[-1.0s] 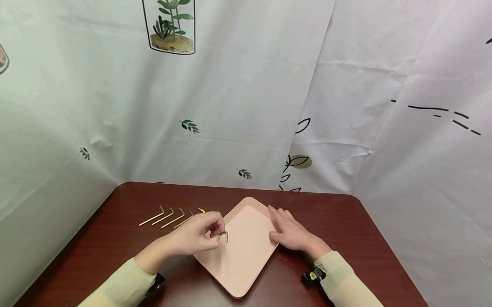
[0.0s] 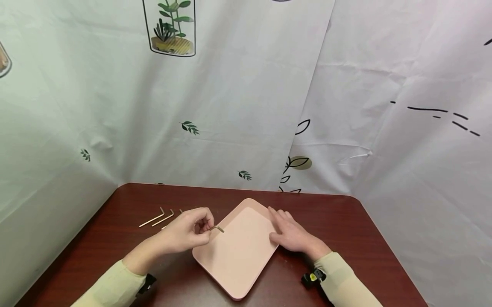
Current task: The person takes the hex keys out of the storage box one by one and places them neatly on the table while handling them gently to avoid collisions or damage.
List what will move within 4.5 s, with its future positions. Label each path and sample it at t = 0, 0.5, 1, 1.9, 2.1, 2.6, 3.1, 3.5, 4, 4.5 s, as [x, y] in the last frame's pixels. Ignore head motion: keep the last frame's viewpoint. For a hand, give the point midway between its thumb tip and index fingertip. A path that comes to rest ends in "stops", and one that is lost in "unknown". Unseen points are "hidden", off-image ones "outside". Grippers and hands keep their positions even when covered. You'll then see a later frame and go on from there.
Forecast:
small gold hex key: [214, 228] [206, 226] [201, 223] [189, 219] [186, 217] [177, 216] [168, 213] [162, 211] [156, 210] [151, 209]
left hand: [203, 234] [196, 233] [192, 231] [179, 226] [176, 225] [168, 222] [158, 220] [153, 217] [147, 215] [143, 214]

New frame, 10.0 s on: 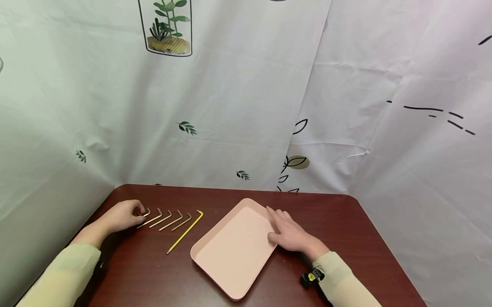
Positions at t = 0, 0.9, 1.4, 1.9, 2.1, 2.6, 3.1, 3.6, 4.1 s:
left hand: [135, 218] [140, 210] [150, 209] [163, 212] [166, 212] [175, 215] [185, 220] [193, 223] [198, 227]

